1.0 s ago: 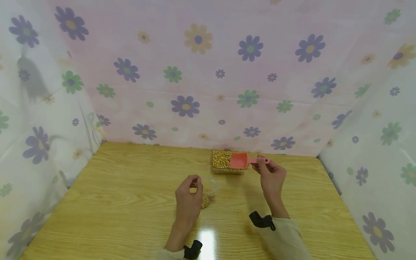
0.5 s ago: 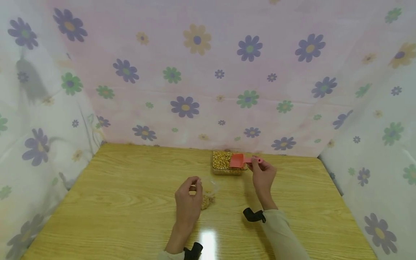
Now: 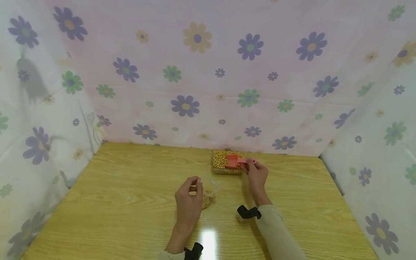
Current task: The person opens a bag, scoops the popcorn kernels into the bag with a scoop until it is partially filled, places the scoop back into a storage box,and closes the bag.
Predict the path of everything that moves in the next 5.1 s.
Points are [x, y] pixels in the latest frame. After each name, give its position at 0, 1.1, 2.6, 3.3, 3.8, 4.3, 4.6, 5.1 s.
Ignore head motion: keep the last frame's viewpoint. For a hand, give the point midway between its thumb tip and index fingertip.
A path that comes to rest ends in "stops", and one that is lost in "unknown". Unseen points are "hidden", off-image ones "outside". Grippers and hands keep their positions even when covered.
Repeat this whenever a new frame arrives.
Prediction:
pink plastic scoop: [237, 161] [237, 161] [222, 184] [227, 186] [226, 186] [224, 187] stops
right hand: [243, 159] [247, 166] [236, 186] [241, 182] [239, 182] [233, 184] [231, 185] [230, 186]

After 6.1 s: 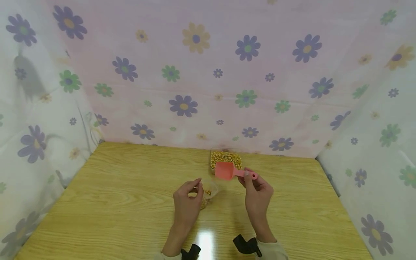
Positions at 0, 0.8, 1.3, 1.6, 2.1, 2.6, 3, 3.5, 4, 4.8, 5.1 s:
pink plastic scoop: [230, 171] [232, 162] [230, 161] [230, 163] [232, 158] [235, 157] [236, 160] [230, 167] [225, 175] [220, 192] [219, 192]
right hand: [240, 170] [234, 160] [235, 159] [239, 161] [242, 162] [245, 164] [246, 168] [241, 175] [239, 180] [234, 195] [234, 194]

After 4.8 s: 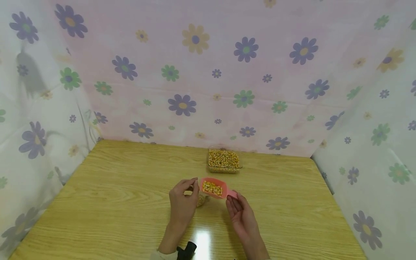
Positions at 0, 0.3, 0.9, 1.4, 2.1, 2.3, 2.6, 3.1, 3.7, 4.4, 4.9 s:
pink plastic scoop: [218, 189] [217, 190] [219, 190] [220, 189] [220, 188] [219, 189] [218, 189] [217, 188] [217, 191] [241, 174] [245, 160]
right hand: [232, 192] [232, 192] [233, 190] [233, 188] [232, 185] [231, 186] [228, 185] [226, 186] [224, 189] [252, 173] [248, 161]

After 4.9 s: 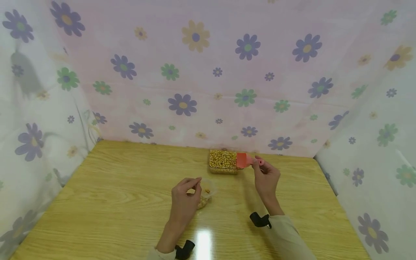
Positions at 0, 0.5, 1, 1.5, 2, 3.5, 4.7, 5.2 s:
pink plastic scoop: [246, 160] [244, 158] [239, 159] [236, 160] [235, 160] [230, 178] [224, 189] [223, 188]
right hand: [250, 162] [245, 159] [244, 156] [246, 157] [247, 161] [244, 183] [237, 184] [237, 183]

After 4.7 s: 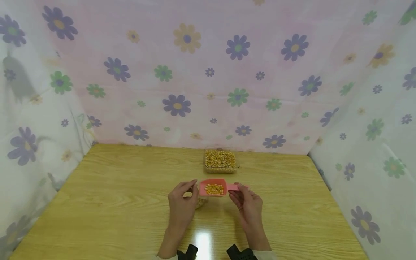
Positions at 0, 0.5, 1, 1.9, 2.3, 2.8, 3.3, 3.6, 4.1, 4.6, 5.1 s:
pink plastic scoop: [219, 188] [218, 186] [217, 188] [223, 181] [236, 158] [233, 159] [230, 160] [229, 161] [227, 161] stops
right hand: [232, 182] [232, 181] [224, 184] [227, 178] [240, 155] [237, 155] [236, 156] [237, 158] [236, 159] [238, 161] [237, 163]

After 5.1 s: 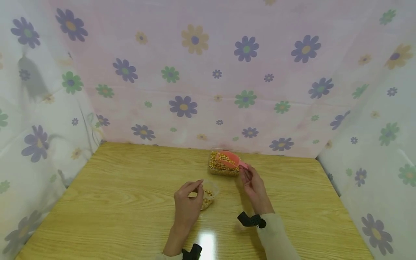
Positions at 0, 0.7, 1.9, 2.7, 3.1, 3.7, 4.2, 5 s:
pink plastic scoop: [232, 160] [229, 172] [225, 190] [223, 186] [223, 183] [222, 184] [242, 163] [231, 163]
right hand: [243, 165] [243, 172] [239, 184] [236, 179] [231, 177] [229, 178] [250, 159] [237, 159]

